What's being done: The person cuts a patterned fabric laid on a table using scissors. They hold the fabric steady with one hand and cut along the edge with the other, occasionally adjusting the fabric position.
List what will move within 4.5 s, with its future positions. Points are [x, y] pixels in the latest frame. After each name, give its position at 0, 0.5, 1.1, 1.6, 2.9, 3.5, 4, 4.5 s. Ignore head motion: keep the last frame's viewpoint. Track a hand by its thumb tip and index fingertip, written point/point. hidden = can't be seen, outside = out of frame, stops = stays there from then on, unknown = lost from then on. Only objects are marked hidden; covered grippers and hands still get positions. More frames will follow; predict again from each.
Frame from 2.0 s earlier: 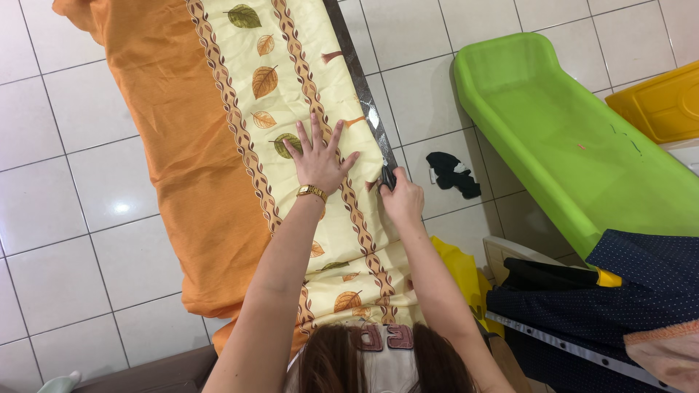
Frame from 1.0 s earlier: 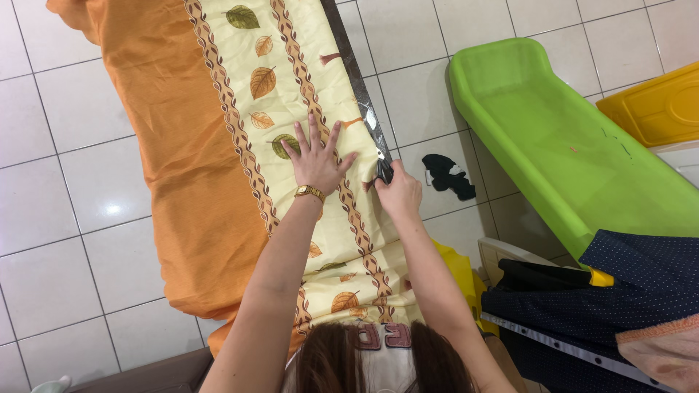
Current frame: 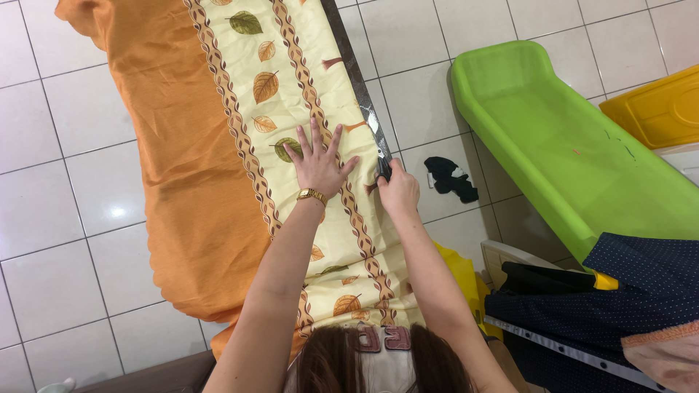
black-handled scissors: [382, 159] [378, 149] [378, 148] [384, 150] [404, 218] [347, 194] [362, 223] [396, 245]
orange and cream leaf-patterned fabric: [253, 167] [254, 167] [255, 167] [255, 168] [277, 179] [276, 177] [270, 176] [269, 196]
left hand: [358, 158]/[339, 124] [359, 158]/[337, 123] [359, 158]/[338, 124] [359, 157]/[338, 123] [248, 248]/[214, 232] [244, 242]/[235, 223] [266, 211]/[251, 196] [296, 207]/[272, 185]
right hand: [378, 175]/[390, 168] [373, 166]/[387, 158] [373, 165]/[386, 156] [381, 172]/[396, 162] [411, 237]/[411, 218] [353, 210]/[360, 187] [371, 238]/[374, 217] [390, 261]/[400, 246]

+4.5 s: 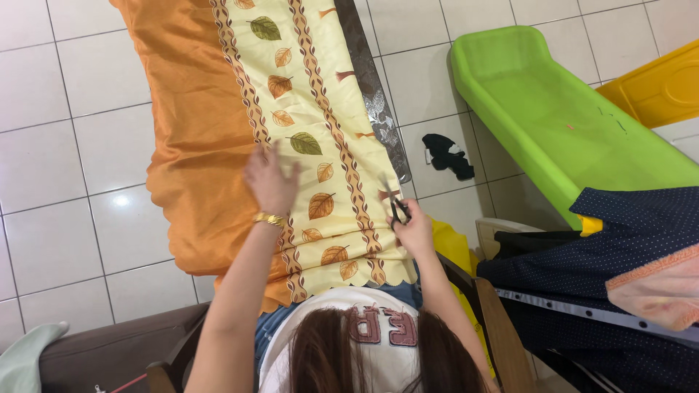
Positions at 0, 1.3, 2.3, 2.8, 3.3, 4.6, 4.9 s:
black-handled scissors: [395, 204] [405, 152] [240, 40] [242, 34] [238, 31] stops
orange and cream leaf-patterned fabric: [273, 153] [276, 135] [287, 85] [288, 65] [285, 61] [272, 51] [271, 51]
left hand: [298, 165]/[275, 142] [232, 153]/[221, 144] outside outside outside outside [162, 23]/[166, 28]
right hand: [388, 219]/[399, 206] [397, 161]/[408, 150] [267, 49]/[248, 26] [265, 40]/[251, 21] [261, 41]/[249, 21] stops

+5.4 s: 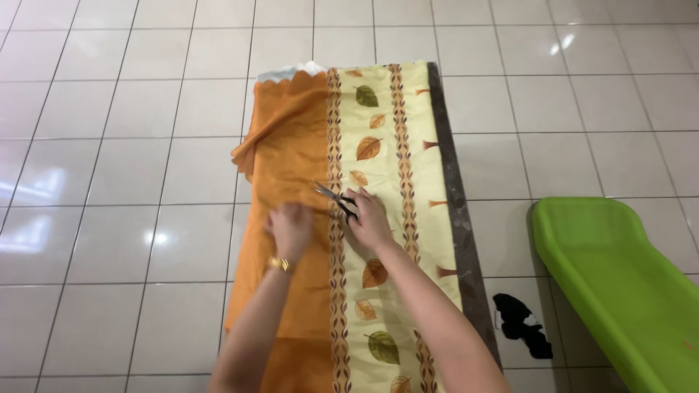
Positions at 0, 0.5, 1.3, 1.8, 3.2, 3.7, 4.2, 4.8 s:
black-handled scissors: [337, 199] [315, 221] [304, 217] hidden [276, 170] [309, 185] [412, 313] [437, 390]
orange and cream leaf-patterned fabric: [347, 235] [361, 222] [347, 212] [332, 185] hidden [342, 208] [335, 247] [328, 297]
left hand: [306, 209]/[299, 205] [257, 127]/[260, 135] [295, 89]/[291, 83] [341, 49]/[341, 30] unknown
right hand: [351, 215]/[346, 193] [335, 232]/[329, 203] [326, 229]/[321, 205] [315, 216]/[312, 200] [307, 203]/[315, 181] [315, 207]/[326, 181] [409, 331]/[423, 309] outside/[433, 390]

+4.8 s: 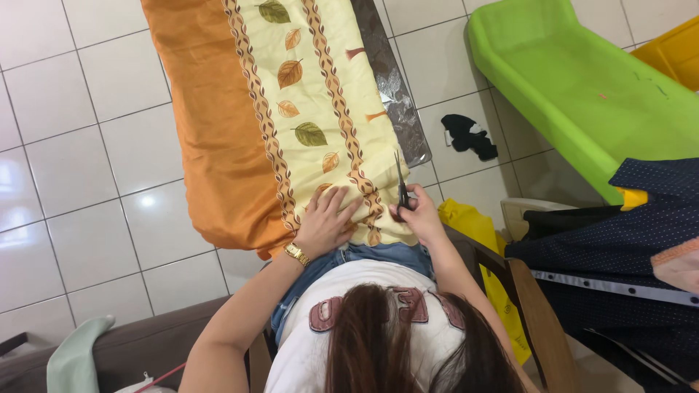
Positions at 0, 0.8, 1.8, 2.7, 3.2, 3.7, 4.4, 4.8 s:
black-handled scissors: [402, 190] [434, 165] [411, 175] [403, 171] [405, 164] [396, 165] [402, 162] [405, 169]
orange and cream leaf-patterned fabric: [278, 131] [281, 143] [278, 114] [279, 125] stops
left hand: [357, 232]/[362, 196] [333, 255]/[348, 249] [366, 121]/[356, 91] [347, 116]/[345, 85] [348, 116]/[342, 89] stops
right hand: [393, 207]/[399, 192] [415, 179]/[425, 176] [401, 192]/[417, 180] [407, 193]/[417, 176] [408, 188]/[417, 171] [397, 180]/[406, 161] [404, 183]/[415, 169] [411, 189]/[419, 172]

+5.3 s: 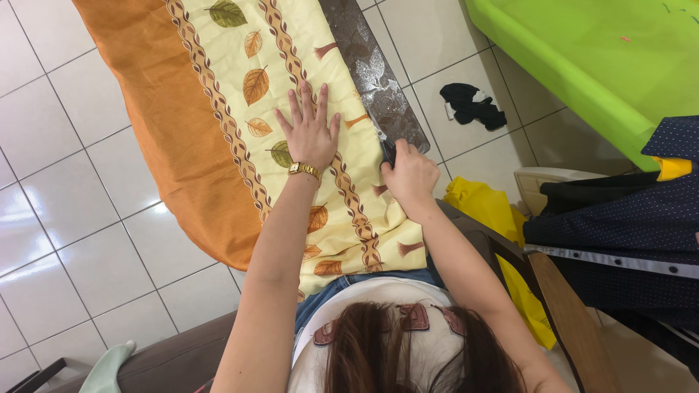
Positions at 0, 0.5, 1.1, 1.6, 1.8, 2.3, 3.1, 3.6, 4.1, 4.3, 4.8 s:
black-handled scissors: [388, 148] [382, 144] [384, 150] [384, 146] [382, 144] [383, 143] [379, 138] [379, 137] [377, 129] stops
left hand: [337, 115]/[323, 85] [337, 116]/[325, 85] [338, 116]/[326, 85] [340, 116]/[326, 85] [340, 116]/[327, 85] [340, 116]/[327, 84] [341, 117]/[327, 85] [341, 117]/[327, 85] [340, 117]/[325, 85] [340, 117]/[325, 86] [327, 101]/[311, 72]
right hand: [388, 164]/[399, 149] [381, 166]/[395, 156] [383, 168]/[396, 161] [385, 164]/[398, 158] [383, 163]/[396, 158] [382, 160]/[395, 154] [379, 158]/[394, 150] [380, 155]/[394, 147] [377, 149]/[392, 141] stops

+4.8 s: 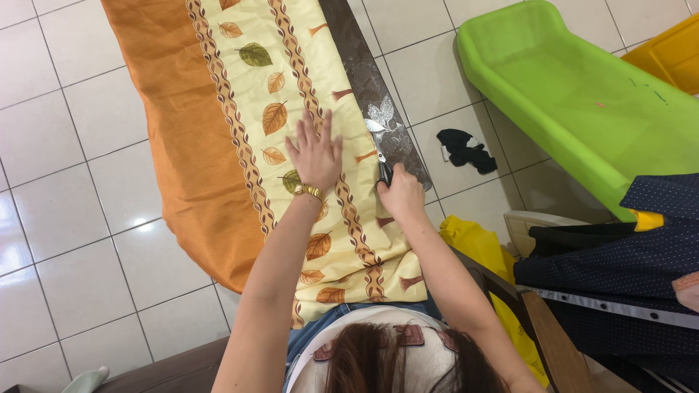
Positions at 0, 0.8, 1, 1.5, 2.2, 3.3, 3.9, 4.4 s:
black-handled scissors: [383, 165] [381, 163] [380, 160] [380, 159] [380, 155] [375, 140] stops
left hand: [341, 138]/[329, 111] [340, 133]/[327, 107] [340, 134]/[327, 107] [339, 133]/[326, 107] [341, 134]/[328, 107] [342, 137]/[327, 111] [338, 135]/[323, 111] [332, 116]/[317, 91]
right hand: [382, 184]/[395, 176] [377, 179]/[393, 173] [376, 175]/[393, 169] [378, 173]/[392, 167] [378, 168]/[391, 163] [372, 155]/[386, 147] stops

